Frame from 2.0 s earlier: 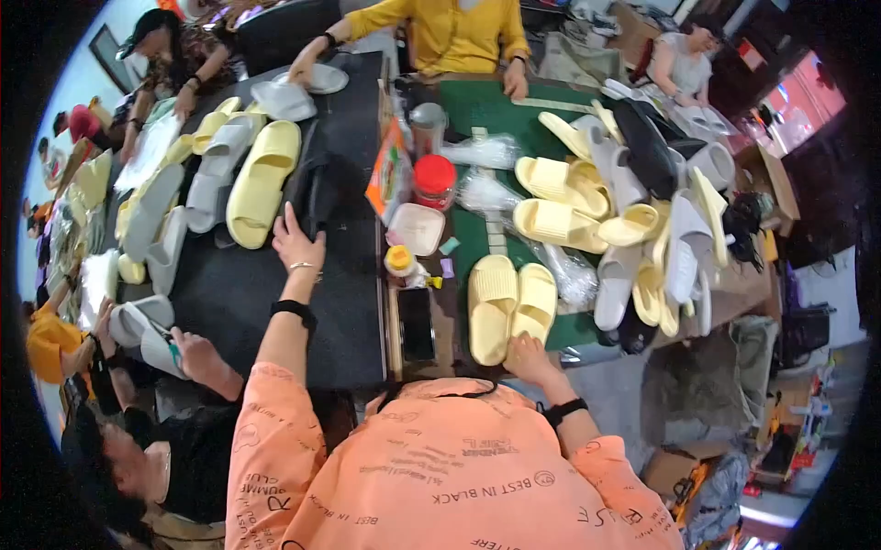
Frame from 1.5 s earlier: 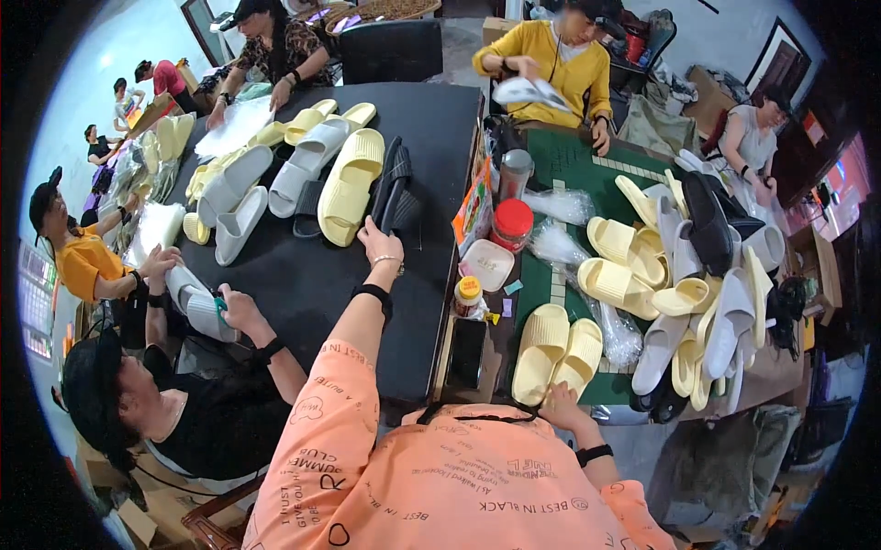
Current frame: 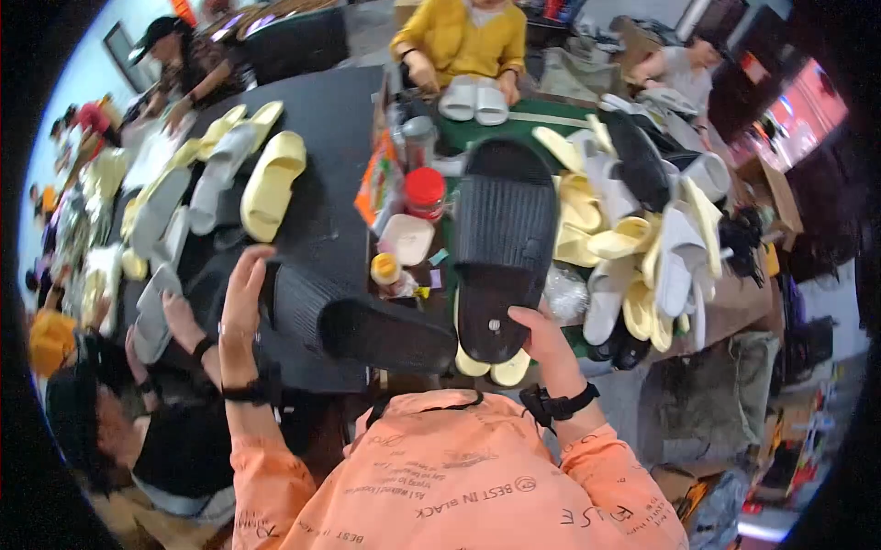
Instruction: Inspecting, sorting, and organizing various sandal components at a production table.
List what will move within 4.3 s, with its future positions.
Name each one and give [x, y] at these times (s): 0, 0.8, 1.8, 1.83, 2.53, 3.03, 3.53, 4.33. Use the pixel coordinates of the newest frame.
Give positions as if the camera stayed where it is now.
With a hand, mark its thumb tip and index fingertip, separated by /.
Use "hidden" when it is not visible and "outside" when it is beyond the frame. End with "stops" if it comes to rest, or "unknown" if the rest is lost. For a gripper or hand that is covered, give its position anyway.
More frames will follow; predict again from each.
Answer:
black slide sandal: [504, 247] [348, 314] [343, 305] stops
black slide sandal: [355, 319] [313, 345] [292, 324] stops
left hand: [267, 263]/[276, 253] [289, 280]/[288, 281] [328, 313]/[304, 322] [330, 312]/[305, 321] [324, 311]/[294, 318] [326, 310]/[296, 317] [332, 308]/[303, 314] [328, 326]/[302, 323]
right hand: [513, 312]/[500, 287] [370, 320]/[366, 312] [543, 337]/[546, 335] [549, 342]/[551, 340] [583, 315]/[577, 312] [685, 294]/[678, 279] [604, 334]/[605, 335] [470, 325]/[459, 333]

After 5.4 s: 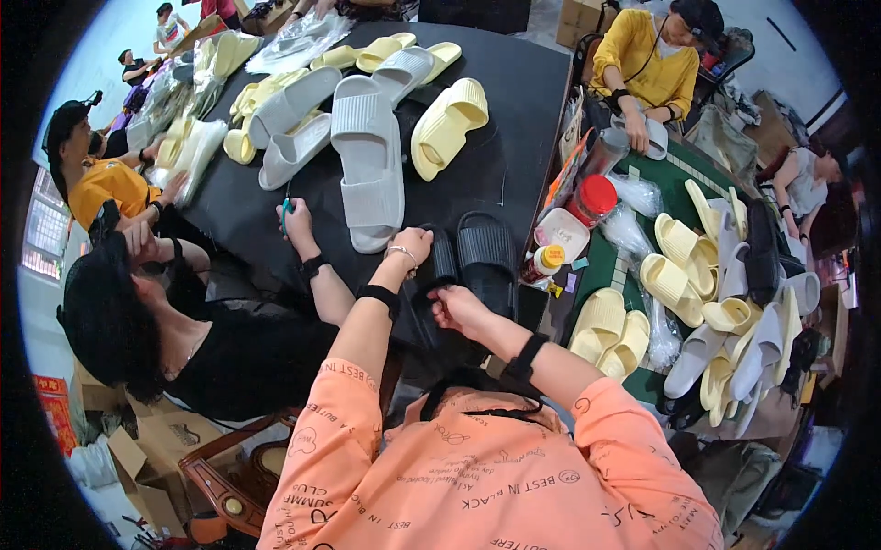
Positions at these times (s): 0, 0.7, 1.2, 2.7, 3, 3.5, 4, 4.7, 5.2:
thin clear plastic tie: hidden hidden [474, 258] [457, 210] [461, 208] [456, 220] stops
left hand: [429, 234]/[426, 240] [437, 230]/[437, 232] [464, 214]/[463, 217] [458, 218]/[462, 218] [455, 213]/[459, 214] [450, 218]/[457, 216] [454, 219]/[458, 217] stops
right hand: [438, 293]/[430, 301] [460, 309]/[460, 307] [492, 329]/[491, 327] [462, 222]/[461, 215] [466, 221]/[465, 215] [462, 223]/[461, 225] stops

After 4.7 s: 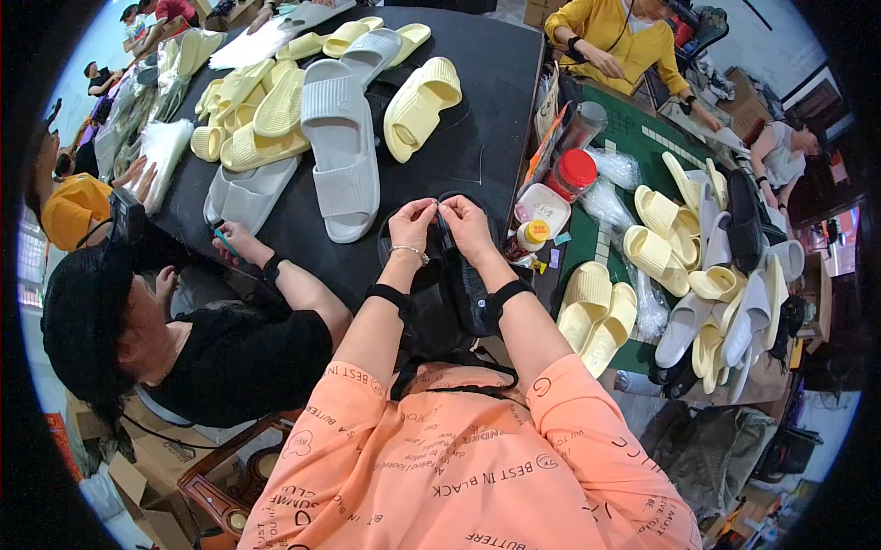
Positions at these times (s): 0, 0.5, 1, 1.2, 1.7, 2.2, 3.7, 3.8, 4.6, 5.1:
black slide sandal: [469, 282] [469, 282] [469, 282] [469, 282] [469, 282] [469, 282] [471, 241] [473, 240] [760, 270] [781, 348]
black slide sandal: [429, 297] [429, 297] [429, 297] [429, 297] [429, 297] [429, 297] [429, 294] [436, 289] [785, 278] [781, 335]
left hand: [434, 205]/[435, 201] [434, 206]/[434, 201] [434, 206]/[434, 201] [433, 207]/[435, 201] [431, 202]/[433, 202] [435, 205]/[436, 204] [421, 202]/[426, 199] [418, 202]/[423, 199] [539, 293]/[545, 286] [616, 324]/[619, 322]
right hand: [443, 207]/[442, 211] [443, 208]/[441, 211] [443, 208]/[441, 211] [442, 208]/[441, 212] [441, 206]/[440, 209] [440, 207]/[438, 208] [441, 295]/[439, 272] [438, 293]/[436, 269] [694, 287]/[699, 281] [762, 348]/[769, 343]

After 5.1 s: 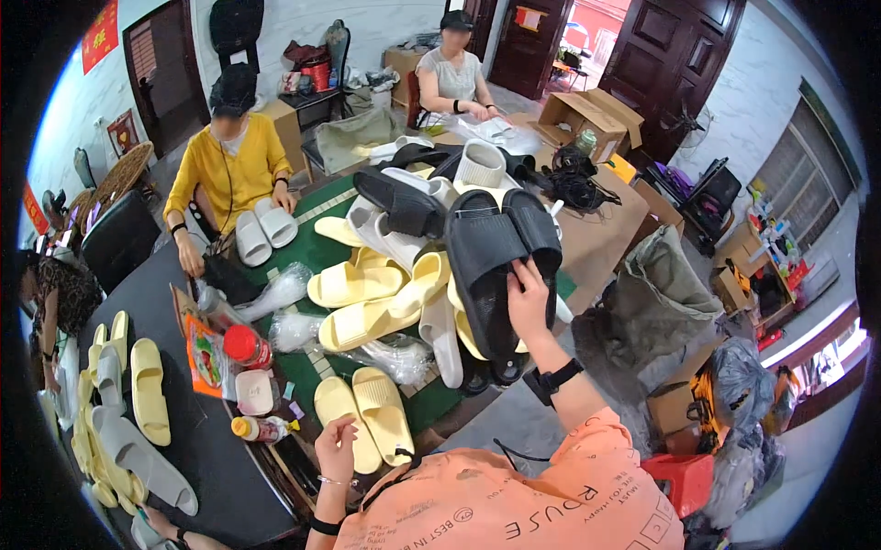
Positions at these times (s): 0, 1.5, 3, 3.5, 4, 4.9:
light gray slide sandal: hidden hidden [125, 444] [131, 442] [200, 427] [205, 439]
light gray slide sandal: hidden hidden [180, 478] [193, 478] [239, 506] [259, 500]
left hand: [348, 428]/[352, 422] [369, 441]/[369, 438] [171, 474]/[150, 466] [185, 481]/[174, 476] [259, 507]/[257, 499] [247, 537]/[247, 533]
right hand: [513, 277]/[516, 262] [532, 194]/[526, 196] [337, 463]/[338, 452] [293, 455]/[283, 432] [233, 442]/[220, 389] [207, 425]/[186, 384]

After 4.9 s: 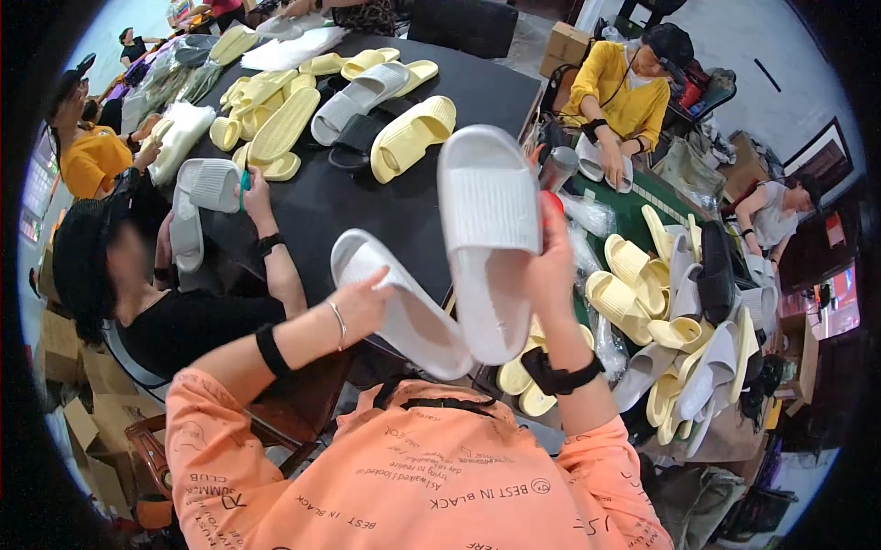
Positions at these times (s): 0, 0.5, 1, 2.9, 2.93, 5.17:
light gray slide sandal: [490, 241] [424, 285] [424, 266] stops
light gray slide sandal: [399, 305] [363, 278] [369, 276] stops
left hand: [361, 322]/[363, 318] [356, 290]/[361, 277] [393, 258]/[383, 263] [347, 403]/[354, 409] [348, 403]/[355, 409] [469, 333]/[446, 306]
right hand: [514, 238]/[544, 196] [444, 272]/[456, 247] [426, 284]/[456, 249] [520, 367]/[515, 365] [519, 367]/[514, 364] unknown

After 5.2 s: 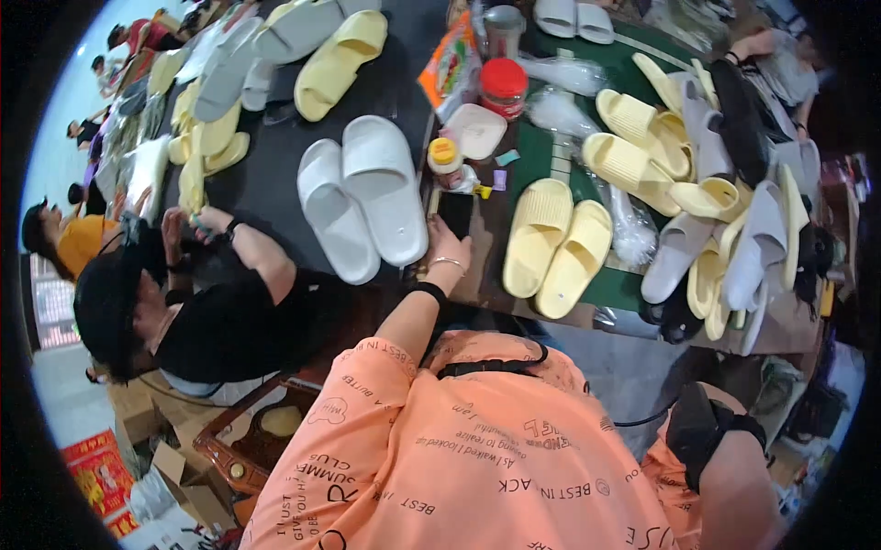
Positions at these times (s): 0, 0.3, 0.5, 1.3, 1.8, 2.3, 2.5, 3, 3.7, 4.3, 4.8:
left hand: [466, 239]/[432, 217] [465, 233]/[429, 217] [465, 230]/[429, 215] [488, 245]/[453, 217] [494, 306]/[503, 320] [352, 245]/[375, 262] [353, 238]/[377, 226] [331, 212]/[339, 201] [328, 151]/[332, 157] [341, 147]/[348, 151] [342, 147]/[349, 150]

